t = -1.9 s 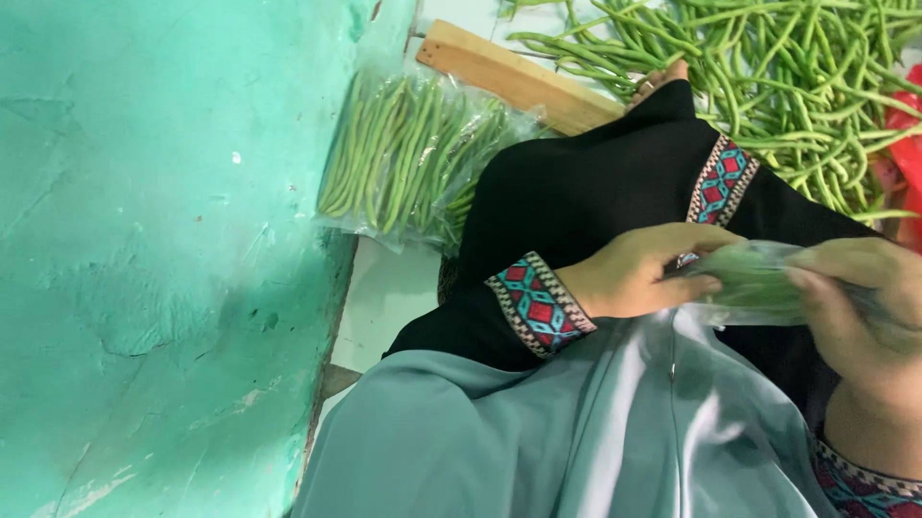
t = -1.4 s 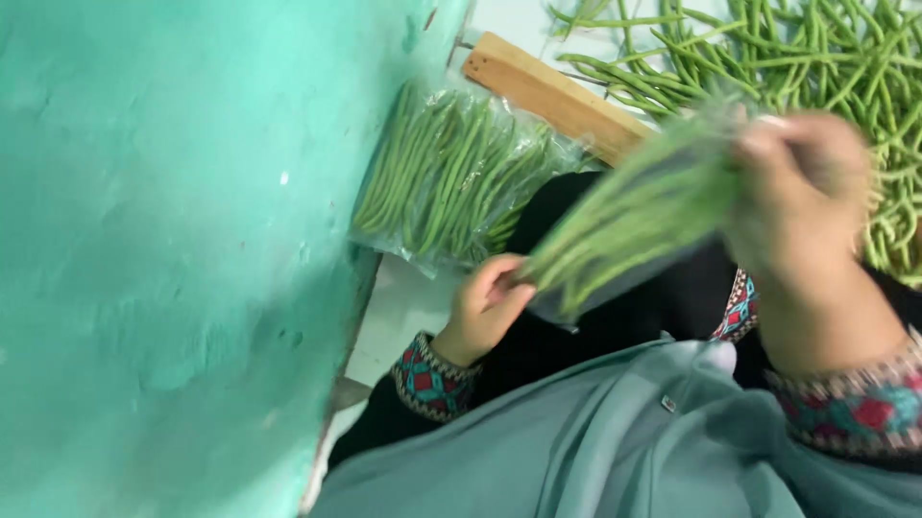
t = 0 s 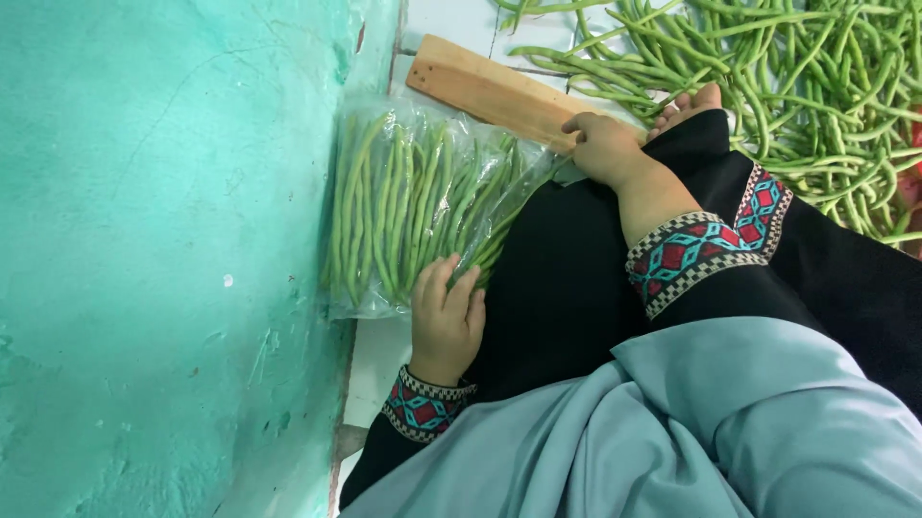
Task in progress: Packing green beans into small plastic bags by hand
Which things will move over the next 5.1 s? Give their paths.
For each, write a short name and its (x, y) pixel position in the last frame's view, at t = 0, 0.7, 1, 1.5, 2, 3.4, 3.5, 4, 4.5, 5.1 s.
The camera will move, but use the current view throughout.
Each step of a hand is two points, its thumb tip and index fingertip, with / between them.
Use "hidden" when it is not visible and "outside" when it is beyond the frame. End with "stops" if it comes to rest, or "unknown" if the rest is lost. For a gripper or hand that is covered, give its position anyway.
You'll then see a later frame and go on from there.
clear bag filled with green beans: (516, 216) (506, 208) (497, 224) (529, 225) (494, 236) (377, 204) (376, 208) (350, 183) stops
left hand: (479, 289)/(477, 267) (460, 274)/(463, 256) (493, 290)/(458, 245) (483, 297)/(493, 294) (441, 321)/(449, 301) (372, 298)/(350, 303) (364, 301)/(351, 282) (429, 349)/(374, 337) (602, 359)/(575, 309) outside
right hand: (579, 143)/(566, 128) (542, 158)/(546, 151) (516, 243)/(519, 235) (550, 241)/(549, 140) (506, 191)/(500, 171) (394, 126)/(403, 121) (401, 131)/(409, 115) (443, 212)/(435, 159) (600, 213)/(585, 197) (884, 245)/(896, 213)

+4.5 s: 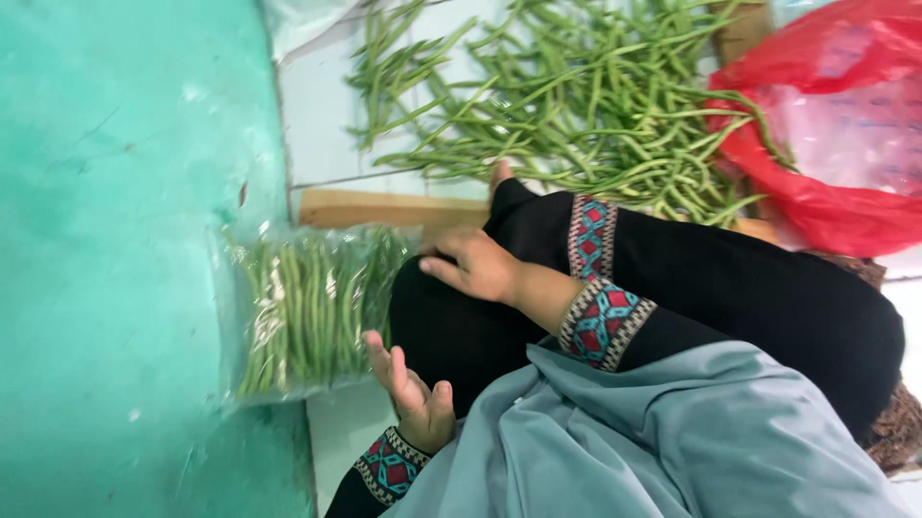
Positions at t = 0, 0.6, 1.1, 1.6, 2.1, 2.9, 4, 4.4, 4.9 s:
small clear plastic bag: hidden hidden hidden hidden (809, 133) (652, 249) (678, 226) (665, 242) (631, 207)
left hand: (439, 385)/(394, 350) (710, 231)/(714, 185) (813, 174)/(811, 151) (811, 213)/(817, 196) (763, 173)/(795, 189) (657, 223)/(646, 214) (566, 201)/(587, 201) (560, 206)/(580, 208) (621, 241)/(615, 200)
right hand: (426, 265)/(420, 255) (672, 221)/(673, 193) (817, 170)/(842, 149) (879, 153)/(882, 138) (854, 211)/(864, 203) (716, 237)/(732, 199) (798, 197)/(782, 202) (773, 203)/(782, 203) (747, 199)/(746, 206)

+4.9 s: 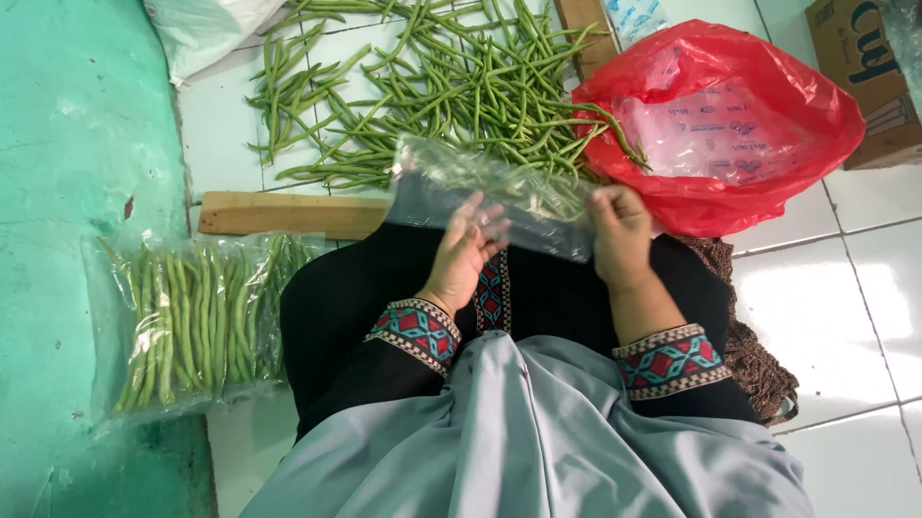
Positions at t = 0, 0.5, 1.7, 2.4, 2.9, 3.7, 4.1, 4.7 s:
small clear plastic bag: (493, 199) (436, 180) (395, 132) (393, 139) (378, 135) (368, 134) (362, 134) (354, 135)
curved green bean: (611, 121) (611, 121) (611, 121) (611, 121) (611, 121) (608, 130) (607, 108) (583, 152)
left hand: (475, 224)/(479, 193) (426, 180)/(448, 165) (392, 138)/(410, 126) (389, 142)/(405, 130) (373, 139)/(389, 126) (363, 139)/(379, 124) (360, 140)/(375, 123) (350, 142)/(366, 124)
right hand: (592, 188)/(592, 194) (580, 169)/(577, 174) (518, 136)/(530, 93) (505, 186)/(549, 151) (468, 160)/(473, 113) (619, 171)/(631, 165) (615, 154)/(622, 150) (579, 215)/(574, 187)

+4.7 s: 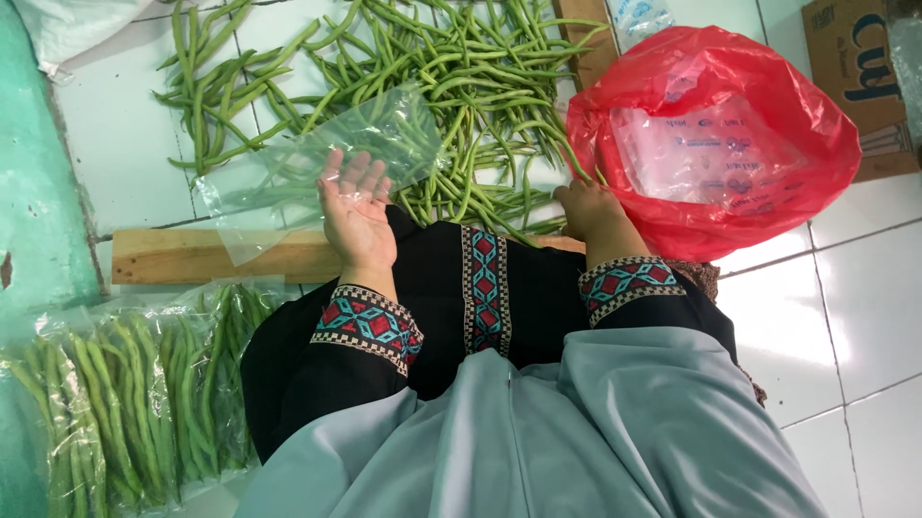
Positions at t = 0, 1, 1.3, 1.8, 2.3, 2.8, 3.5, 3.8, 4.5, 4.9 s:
small clear plastic bag: (320, 170) (336, 166) (353, 155) (352, 138) (345, 143) (355, 148) (351, 146) (345, 141) (342, 143) (355, 142)
curved green bean: (572, 155) hidden hidden (588, 131) stops
long green bean: hidden hidden (519, 156) (617, 101) (574, 112) (548, 127) (547, 126) (567, 115) (553, 133) (524, 140)
left hand: (316, 182)/(335, 154) (330, 177)/(349, 151) (349, 165)/(364, 143) (350, 153)/(371, 137) (349, 145)/(366, 138) (351, 151)/(369, 141) (373, 151)/(371, 157) (374, 150)/(366, 153) (368, 152)/(357, 152) (381, 152)/(366, 149)
right hand: (566, 226)/(561, 195) (572, 181)/(574, 157) (550, 163)/(558, 146) (647, 92)/(658, 89) (637, 100)/(648, 99) (609, 113)/(617, 110) (611, 113)/(618, 111) (637, 108)/(642, 111) (622, 115)/(629, 118) (587, 123)/(597, 124)

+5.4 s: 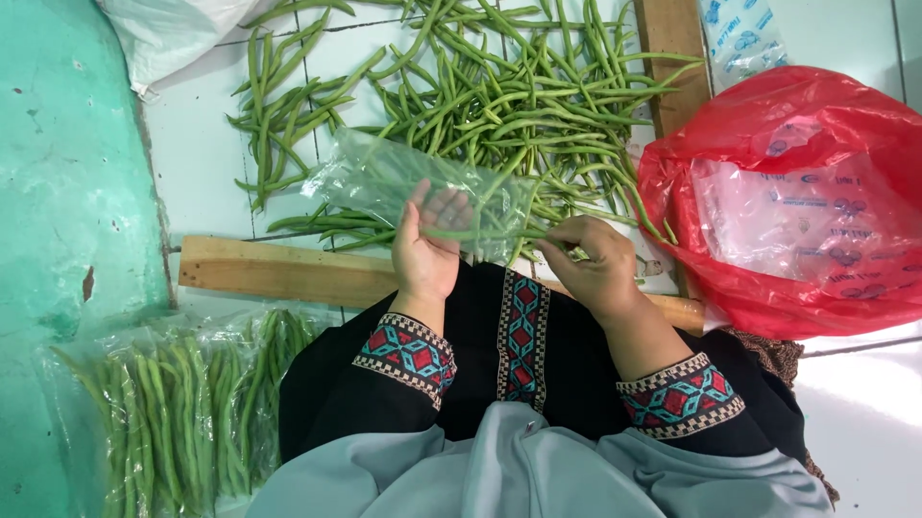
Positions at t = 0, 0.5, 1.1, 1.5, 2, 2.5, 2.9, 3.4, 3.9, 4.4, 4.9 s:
small clear plastic bag: (421, 194) (464, 203) (447, 201) (462, 208) (406, 191) (403, 189) (406, 194) (414, 195) (417, 194) (433, 197) (458, 204)
long green bean: (504, 235) (499, 201) (478, 198) (470, 197) (411, 176) (405, 176) (402, 172) (410, 172) (408, 172) (429, 175) (460, 181)
long green bean: hidden hidden hidden hidden hidden hidden (610, 204) (654, 208) (582, 211) (544, 203) (495, 198)
left hand: (406, 204)/(422, 181) (454, 208)/(473, 195) (449, 194)/(465, 199) (463, 233)/(471, 216) (391, 209)/(389, 183) (388, 211)/(380, 183) (389, 208)/(381, 179) (395, 207)/(386, 178) (398, 201)/(402, 176) (421, 204)/(412, 176) (452, 212)/(460, 186)
right hand: (537, 240)/(549, 235) (552, 219)/(571, 222) (534, 246)/(536, 228) (536, 239)/(546, 241) (581, 205)/(581, 195) (581, 273)/(593, 266) (650, 201)/(655, 195) (752, 204)/(750, 204) (651, 214)/(650, 207) (611, 213)/(609, 202) (545, 232)/(554, 218)

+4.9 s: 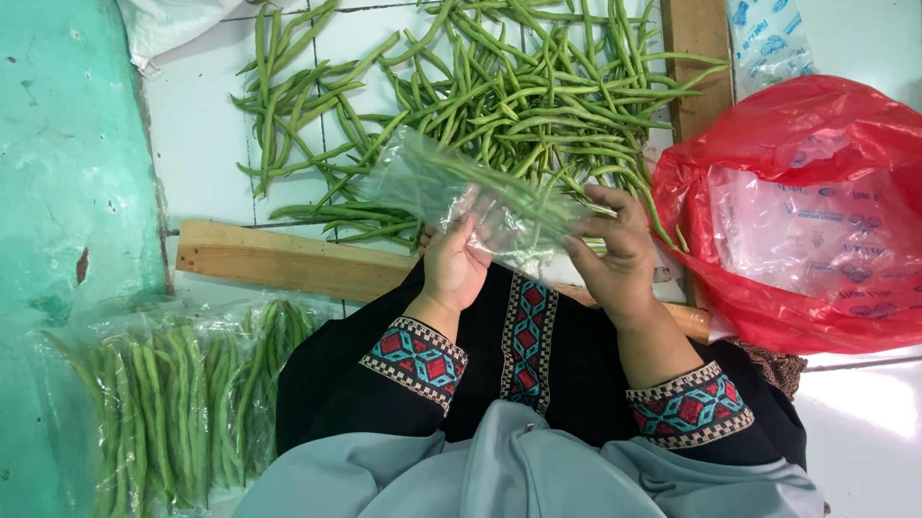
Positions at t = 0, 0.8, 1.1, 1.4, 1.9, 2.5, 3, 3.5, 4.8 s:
small clear plastic bag: (473, 201) (466, 207) (471, 207) (424, 198) (423, 190) (394, 194) (429, 256) (451, 376) (441, 341)
long green bean: (475, 177) (470, 186) (467, 188) (416, 180) (413, 174) (386, 180) (424, 239) (454, 351) (439, 321)
long green bean: (511, 197) (486, 207) (470, 215) (411, 192) (409, 185) (383, 190) (421, 248) (451, 359) (435, 330)
long green bean: hidden hidden hidden hidden hidden (558, 213) (753, 354) outside (464, 343)
left hand: (466, 209)/(474, 182) (451, 212)/(470, 199) (443, 204)/(463, 180) (391, 201)/(404, 186) (383, 201)/(394, 191) (359, 205)/(379, 187) (395, 271)/(397, 231) (435, 385)/(427, 318) (417, 324)/(435, 301)
right hand: (561, 235)/(572, 222) (555, 249)/(554, 247) (571, 229)/(574, 223) (577, 239)/(574, 226) (569, 250)/(576, 240) (605, 232)/(615, 215) (854, 417)/(869, 432) outside (614, 393)/(625, 383)

